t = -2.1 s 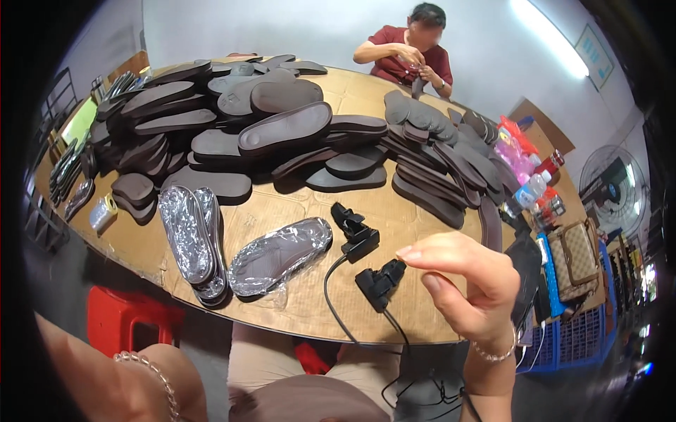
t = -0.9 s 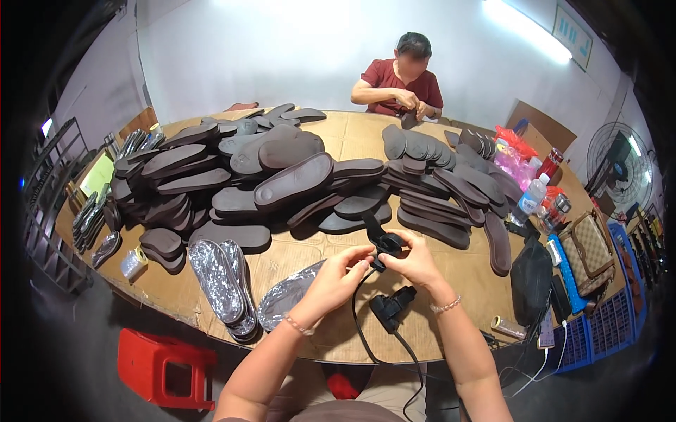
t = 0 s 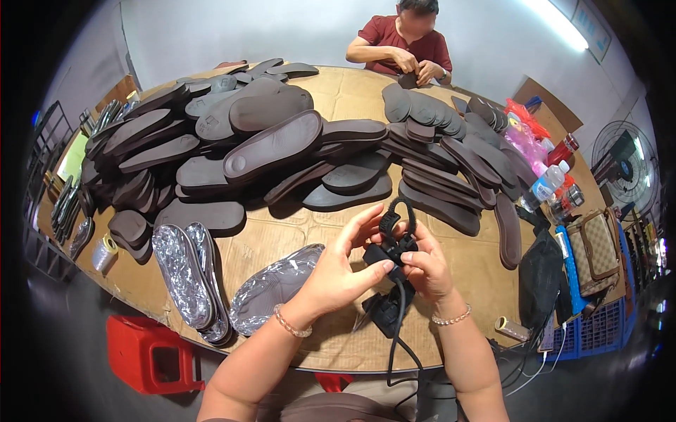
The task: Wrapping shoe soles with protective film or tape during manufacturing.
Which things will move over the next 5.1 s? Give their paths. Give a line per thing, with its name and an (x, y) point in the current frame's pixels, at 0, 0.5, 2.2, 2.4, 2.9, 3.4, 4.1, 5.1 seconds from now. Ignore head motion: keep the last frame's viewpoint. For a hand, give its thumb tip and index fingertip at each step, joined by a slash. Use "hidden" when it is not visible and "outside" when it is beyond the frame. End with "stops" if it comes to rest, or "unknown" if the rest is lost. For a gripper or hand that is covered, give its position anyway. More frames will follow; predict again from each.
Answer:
black wired camera with strap: (392, 245) (399, 246) (404, 236) (385, 248) (356, 255) (353, 298) (328, 348) (297, 394)
left hand: (390, 266)/(380, 206) (399, 271)/(363, 203) (391, 262)/(398, 245) (375, 264)/(391, 229) (348, 257)/(356, 209) (370, 297)/(392, 259) (377, 299)/(361, 216) (370, 300)/(387, 249)
right hand: (403, 256)/(391, 227) (407, 265)/(395, 234) (403, 246)/(406, 230) (381, 263)/(386, 241) (368, 280)/(368, 253) (369, 329)/(366, 324) (342, 379)/(338, 372) (326, 393)/(308, 389)

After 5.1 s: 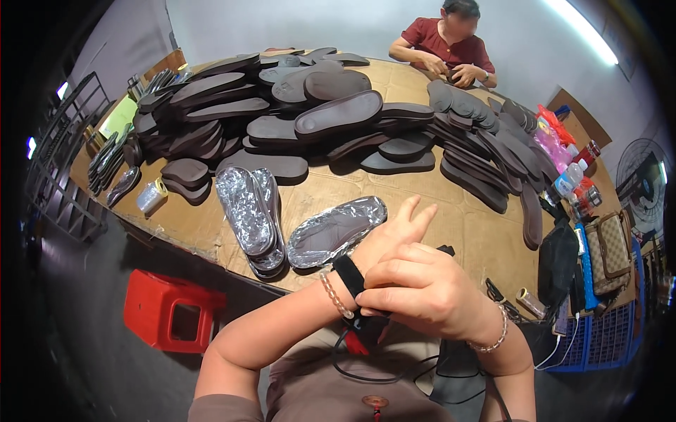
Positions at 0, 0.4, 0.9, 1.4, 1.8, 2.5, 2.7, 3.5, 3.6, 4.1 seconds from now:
black wired camera with strap: (357, 295) (361, 299) (338, 279) hidden hidden hidden hidden hidden hidden hidden
black wired camera with strap: (445, 251) (445, 251) (445, 251) (445, 251) (431, 264) (445, 248) (444, 246) (451, 250) (455, 250) (464, 245)
left hand: (414, 244)/(432, 199) (420, 263)/(440, 220) (394, 209)/(407, 171) (406, 218)/(420, 182) (399, 249)/(406, 228) (424, 265)/(436, 228) (424, 264)/(447, 216) (439, 247)/(444, 241) (442, 250)/(448, 245) (441, 258)/(450, 256)
right hand: (376, 310)/(364, 297) (343, 274)/(337, 249) (350, 301)/(367, 284) (339, 312)/(331, 271) (439, 265)/(443, 249) (439, 269)/(432, 249) (437, 274)/(431, 241) (451, 256)/(454, 209) (447, 248)/(453, 205) (447, 224)/(459, 184)

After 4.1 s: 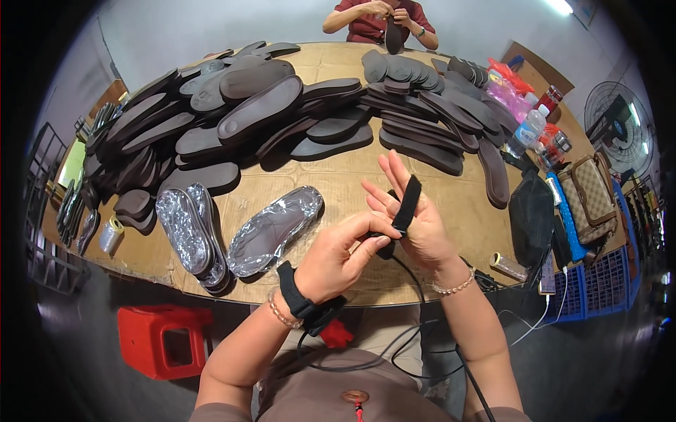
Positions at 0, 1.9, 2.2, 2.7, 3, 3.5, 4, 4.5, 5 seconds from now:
pair of dark brown shoe soles: (493, 173) (493, 173) (493, 173) (493, 173) (493, 173) (493, 173) (488, 168) (423, 140) (364, 188)
black wired camera with strap: (395, 227) (431, 266) (430, 268) (427, 271) hidden hidden hidden hidden hidden
left hand: (383, 241)/(394, 237) (414, 296)/(446, 277) (431, 273)/(453, 228) (425, 283)/(395, 212) (394, 242)/(377, 185) (349, 192)/(341, 163) (344, 194)/(343, 164) (364, 194)/(358, 173) (371, 204)/(346, 169)
right hand: (385, 202)/(397, 154) (379, 193)/(376, 172) (377, 211)/(375, 194) (396, 185)/(389, 178) (407, 167)/(406, 163) (461, 168)/(480, 160) (479, 184)/(503, 170) (416, 166)/(445, 136) (392, 202)/(391, 186)

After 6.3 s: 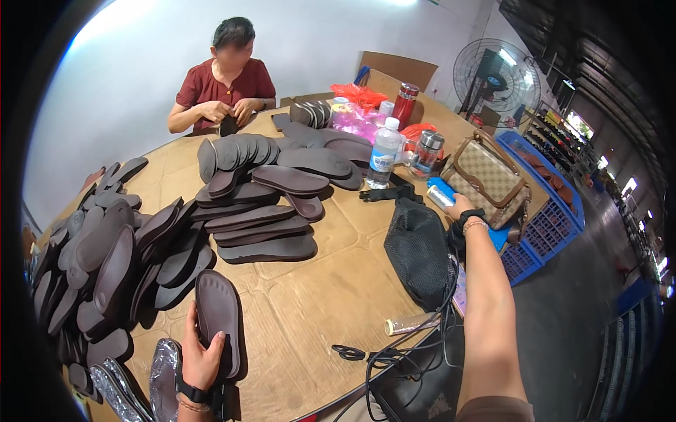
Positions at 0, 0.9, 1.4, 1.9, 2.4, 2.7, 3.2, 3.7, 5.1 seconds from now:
pair of dark brown shoe soles: (219, 322) (203, 313) (206, 334) (188, 332) (188, 329) (189, 331) (188, 329) (188, 331) (193, 332)
roll of clear film with yellow core: (441, 198) (270, 253) (228, 313) (225, 323) (249, 326) (244, 328) (240, 345) (235, 346) (246, 344)
left hand: (220, 336)/(195, 300) (198, 328)/(184, 284) (220, 347)/(212, 312) (201, 346)/(198, 310) (200, 344)/(195, 314) (201, 343)/(196, 317) (201, 343)/(197, 320) (209, 343)/(207, 334) (212, 343)/(206, 341)
right hand: (444, 208)/(452, 197) (286, 266)/(277, 240) (232, 300)/(224, 301) (230, 333)/(224, 306) (240, 327)/(237, 296) (244, 322)/(236, 292) (232, 336)/(232, 294) (236, 338)/(224, 302) (232, 337)/(234, 322)

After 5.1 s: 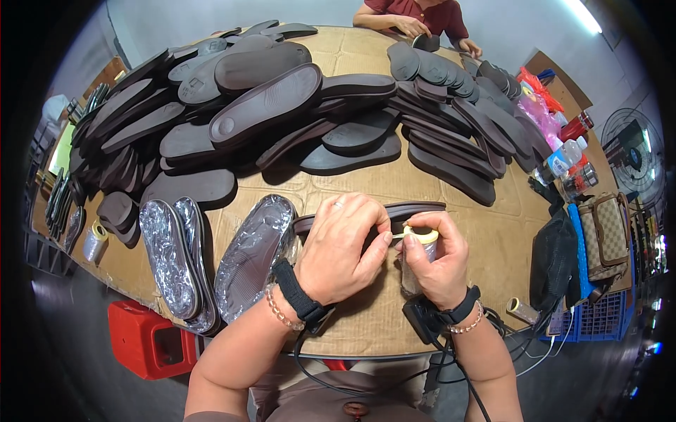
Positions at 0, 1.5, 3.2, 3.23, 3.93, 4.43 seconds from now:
roll of clear film with yellow core: (419, 253) (420, 255) (432, 244) stops
right hand: (400, 239)/(409, 225) (400, 245)/(408, 229) (409, 236)/(426, 216) (411, 235)/(427, 215) (407, 232)/(427, 215) (410, 241)/(431, 220)

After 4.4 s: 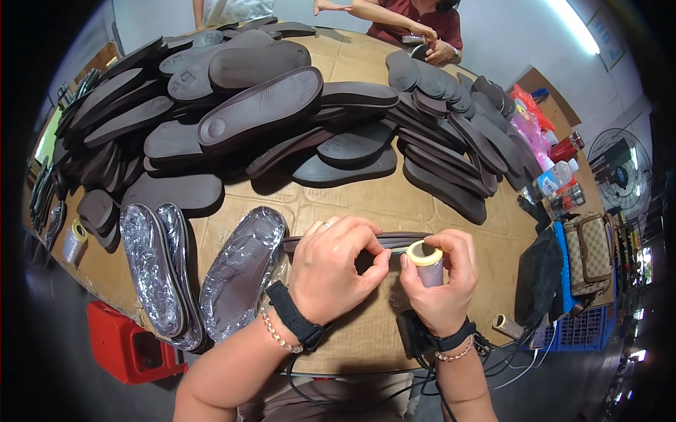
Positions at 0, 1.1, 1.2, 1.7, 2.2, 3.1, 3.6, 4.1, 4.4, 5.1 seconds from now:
pair of dark brown shoe soles: (382, 242) (383, 244) (386, 244) (388, 239) (392, 243) (396, 264) (396, 266) (388, 266) (381, 282) (381, 302)
roll of clear film with yellow core: (426, 265) (431, 268) (431, 268) (428, 262) (431, 258) (439, 266) (445, 268) (442, 268) (440, 262) (437, 271)
left hand: (381, 256)/(371, 251) (382, 255)/(373, 254) (382, 254)/(372, 253) (381, 250)/(368, 248) (384, 257)/(369, 253) (389, 276)/(377, 275) (396, 275)/(383, 275) (387, 273)/(376, 265) (371, 303)/(374, 256) (394, 310)/(408, 232)
right hand: (405, 260)/(430, 241) (411, 262)/(432, 245) (410, 262)/(431, 246) (409, 255)/(432, 235) (410, 254)/(431, 233) (419, 265)/(432, 245) (425, 264)/(435, 244) (423, 263)/(432, 247) (424, 260)/(429, 245) (415, 274)/(428, 247)

